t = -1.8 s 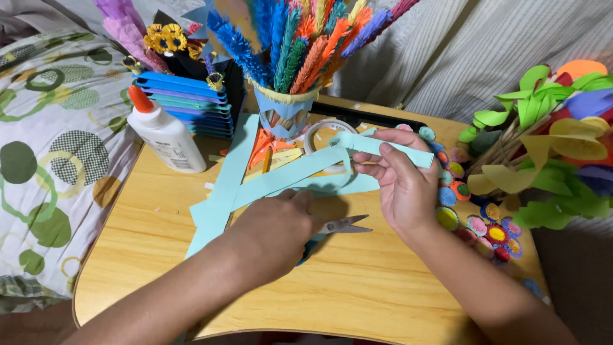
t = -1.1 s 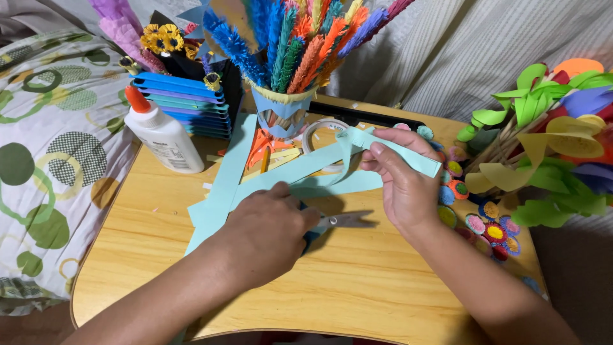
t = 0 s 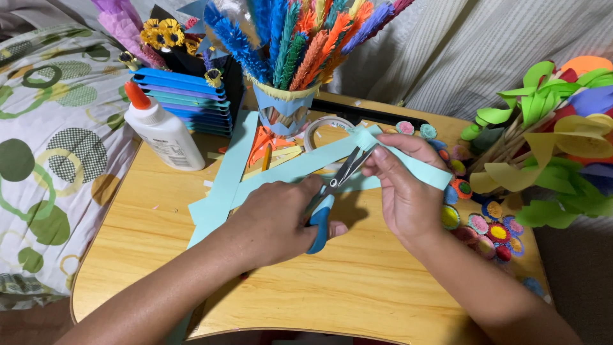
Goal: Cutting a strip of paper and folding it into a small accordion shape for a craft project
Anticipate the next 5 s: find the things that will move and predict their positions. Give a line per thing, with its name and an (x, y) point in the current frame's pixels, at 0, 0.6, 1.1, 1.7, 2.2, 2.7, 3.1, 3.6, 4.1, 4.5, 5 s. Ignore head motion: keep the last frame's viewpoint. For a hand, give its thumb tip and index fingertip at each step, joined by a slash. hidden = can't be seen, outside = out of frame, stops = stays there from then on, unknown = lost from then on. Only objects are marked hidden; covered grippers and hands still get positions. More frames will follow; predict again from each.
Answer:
fringed mint paper strip: (365, 139) (355, 149) stops
left hand: (338, 227)/(323, 198) (343, 225)/(324, 203) (342, 225)/(326, 209) (342, 219)/(324, 207) (338, 221)/(326, 208) (322, 223)/(329, 204) (320, 220)/(325, 204) (322, 225)/(326, 209) (319, 220)/(326, 204) stops
right hand: (375, 150)/(381, 136) (367, 157)/(375, 148) stops

